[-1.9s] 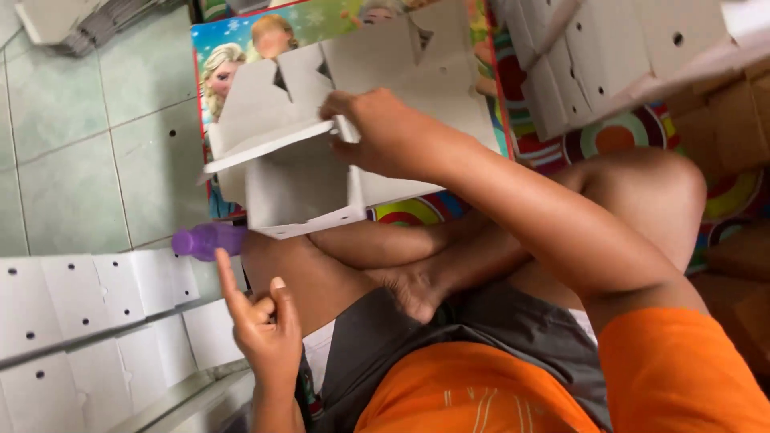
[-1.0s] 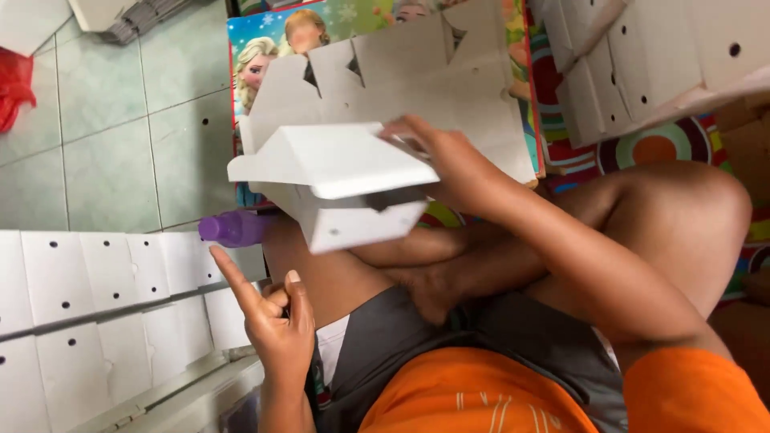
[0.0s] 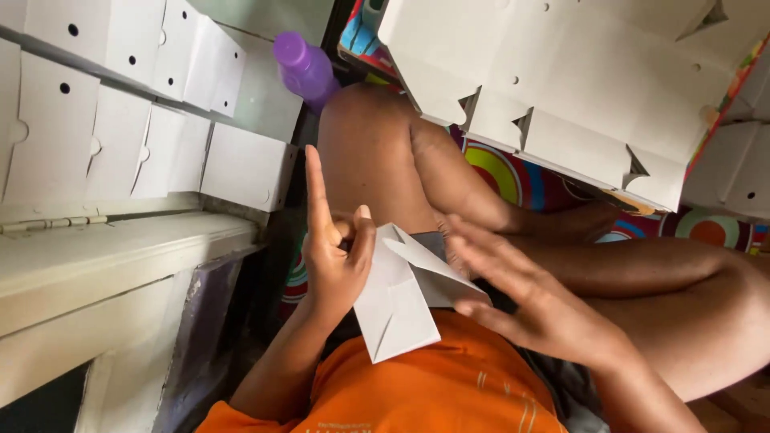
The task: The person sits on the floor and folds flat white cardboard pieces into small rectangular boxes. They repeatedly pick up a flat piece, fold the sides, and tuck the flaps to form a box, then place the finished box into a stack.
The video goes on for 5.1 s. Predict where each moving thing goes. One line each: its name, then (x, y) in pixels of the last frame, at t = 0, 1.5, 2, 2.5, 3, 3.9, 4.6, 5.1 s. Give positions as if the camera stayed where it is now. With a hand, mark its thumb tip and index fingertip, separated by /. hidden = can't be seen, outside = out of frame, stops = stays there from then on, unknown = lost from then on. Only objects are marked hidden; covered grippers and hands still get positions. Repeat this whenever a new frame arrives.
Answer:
white cardboard box: (403, 291) (411, 284) (396, 278) (393, 271) (392, 273) (363, 185) (262, 164) (258, 178)
purple plastic bottle: (306, 70) (306, 70) (306, 70) (306, 70) (306, 70) (306, 70) (306, 70) (322, 85)
left hand: (362, 211)/(307, 157) (394, 200)/(370, 146) (387, 193)/(366, 139) (394, 183)/(386, 137) (396, 187)/(402, 148) (346, 230)/(349, 219) (350, 224)/(357, 214) (346, 221)/(353, 221)
right hand: (461, 314)/(447, 240) (444, 342)/(425, 265) (432, 342)/(404, 224) (442, 331)/(413, 228) (435, 339)/(417, 231) (422, 211)/(407, 182) (270, 188)/(318, 156) (325, 76)/(320, 51)

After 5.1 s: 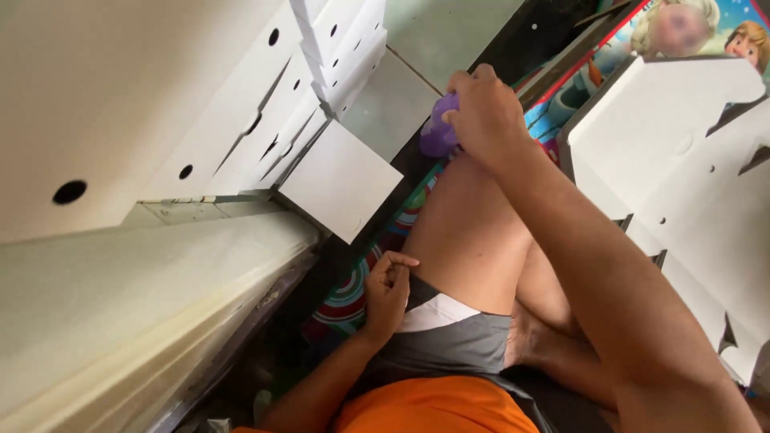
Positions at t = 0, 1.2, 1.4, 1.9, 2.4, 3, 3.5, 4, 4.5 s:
purple plastic bottle: (443, 126) (498, 85) (568, 60) stops
white die-cut cardboard box blank: (686, 192) (686, 192) (686, 192) (686, 192) (686, 192) (685, 213) (666, 213) (653, 199) (665, 197)
left hand: (406, 265)/(416, 269) (400, 259)/(411, 267) (405, 260)/(415, 265) (407, 254)/(417, 260) (397, 249)/(408, 255) (392, 247)/(403, 253) (396, 243)/(405, 252) (484, 251)/(503, 240) (543, 235)/(570, 232)
right hand: (446, 117)/(452, 92) (505, 70)/(516, 47) (517, 81)/(544, 9) (701, 318)/(701, 266) (688, 332)/(678, 284) (742, 311)/(735, 292) (691, 310)/(681, 283) (695, 301)/(672, 287) (695, 306)/(684, 290)

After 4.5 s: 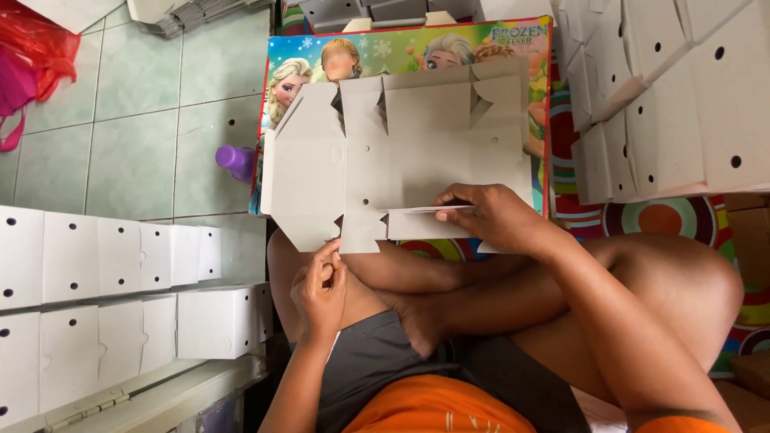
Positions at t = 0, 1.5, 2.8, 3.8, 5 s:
white die-cut cardboard box blank: (397, 159) (383, 159) (372, 171) (370, 163) (366, 172)
left hand: (332, 256)/(337, 242) (360, 237)/(358, 235) (373, 239)/(374, 219) (405, 237)/(403, 235) (335, 283)/(338, 239)
right hand: (445, 218)/(441, 210) (420, 222)/(418, 218) (420, 237)/(418, 228) (446, 227)/(447, 229) (434, 222)/(417, 208)

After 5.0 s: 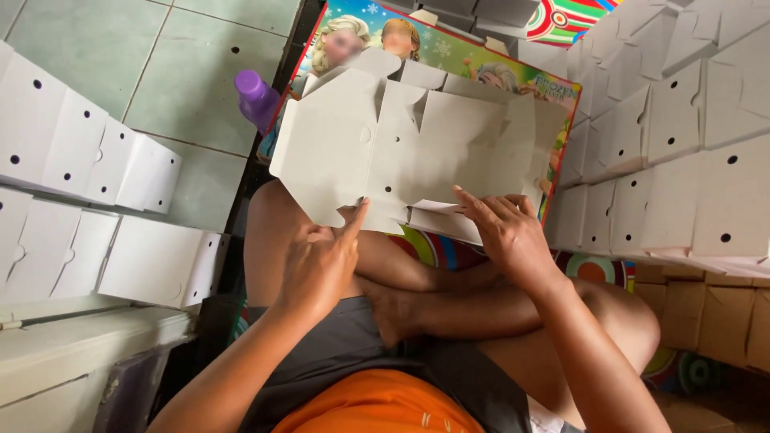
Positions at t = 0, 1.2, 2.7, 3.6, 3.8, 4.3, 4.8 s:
white die-cut cardboard box blank: (409, 147) (430, 152) (433, 151) (443, 157) (463, 162) (368, 282) (373, 283)
left hand: (340, 244)/(364, 201) (401, 236)/(396, 237) (406, 232)/(401, 237) (412, 237)/(428, 201) (393, 254)/(404, 222) (297, 280)/(303, 253) (328, 283)/(343, 261)
right hand: (468, 212)/(458, 194) (448, 234)/(419, 226) (435, 236)/(430, 238) (431, 223)/(433, 212) (459, 210)/(465, 170) (394, 333)/(395, 296) (391, 330)/(410, 334)

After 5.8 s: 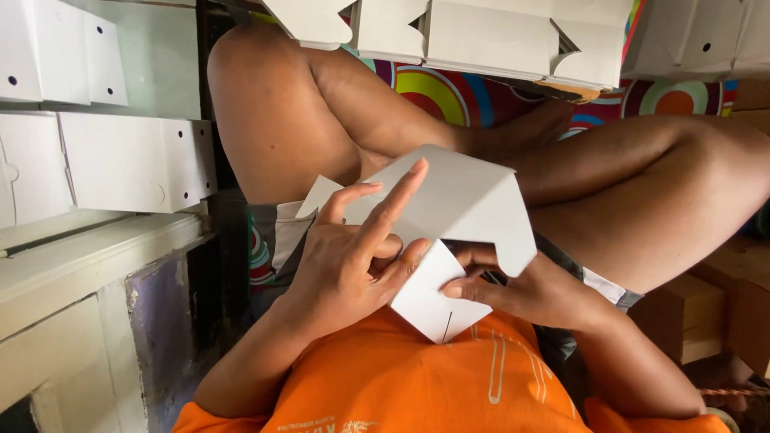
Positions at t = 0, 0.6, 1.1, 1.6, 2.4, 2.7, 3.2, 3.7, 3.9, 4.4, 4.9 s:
white die-cut cardboard box blank: (439, 235) (463, 240) (663, 204) outside outside (519, 8) outside (541, 9) (534, 20) (536, 34) (527, 41)
left hand: (422, 234)/(418, 174) (410, 251)/(401, 183) (345, 239)/(312, 187) (366, 250)/(358, 210) (414, 240)/(415, 196) (422, 238)/(427, 194) (386, 181)/(379, 117) (387, 156)/(396, 89) (382, 153)/(393, 86) (386, 147)/(422, 94) (378, 151)/(406, 102)
right hand: (446, 291)/(446, 290) (431, 321)/(411, 281) (667, 343)/(622, 300) outside (519, 146)/(522, 128) (481, 163)/(458, 139) (468, 107)/(436, 93) (455, 130)/(432, 71) (488, 116)/(467, 95) (462, 92)/(470, 67) (451, 213)/(472, 145)

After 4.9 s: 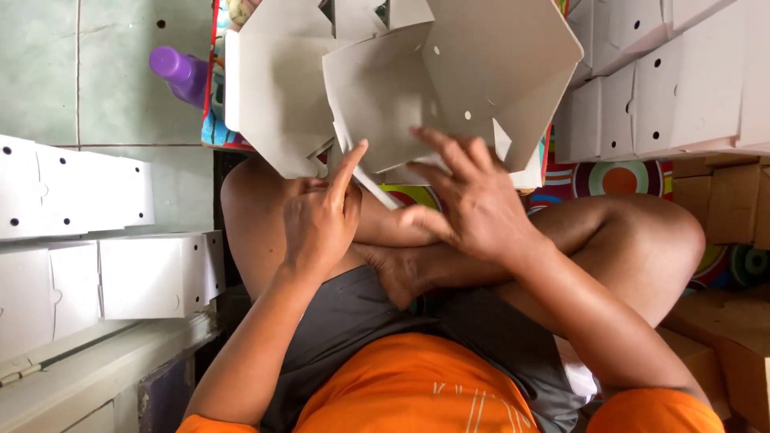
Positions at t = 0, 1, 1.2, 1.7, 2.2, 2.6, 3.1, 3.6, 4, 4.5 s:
white die-cut cardboard box blank: (439, 90) (437, 85) (431, 88) (433, 84) (429, 82) (433, 78) (434, 81) (433, 81) (425, 81) (416, 79)
left hand: (346, 187)/(361, 144) (372, 173)/(376, 135) (368, 170)/(372, 137) (367, 166)/(372, 135) (369, 168)/(370, 134) (369, 166)/(375, 128) (366, 167)/(377, 134) (360, 157)/(381, 136) (362, 155)/(378, 133) (362, 163)/(371, 137)
right hand: (400, 221)/(413, 169) (410, 144)/(406, 146) (405, 147)/(401, 151) (411, 135)/(411, 147) (411, 144)/(410, 152) (414, 142)/(411, 138) (410, 148)/(414, 151) (407, 134)/(414, 136) (403, 140)/(418, 140) (426, 143)/(419, 125)

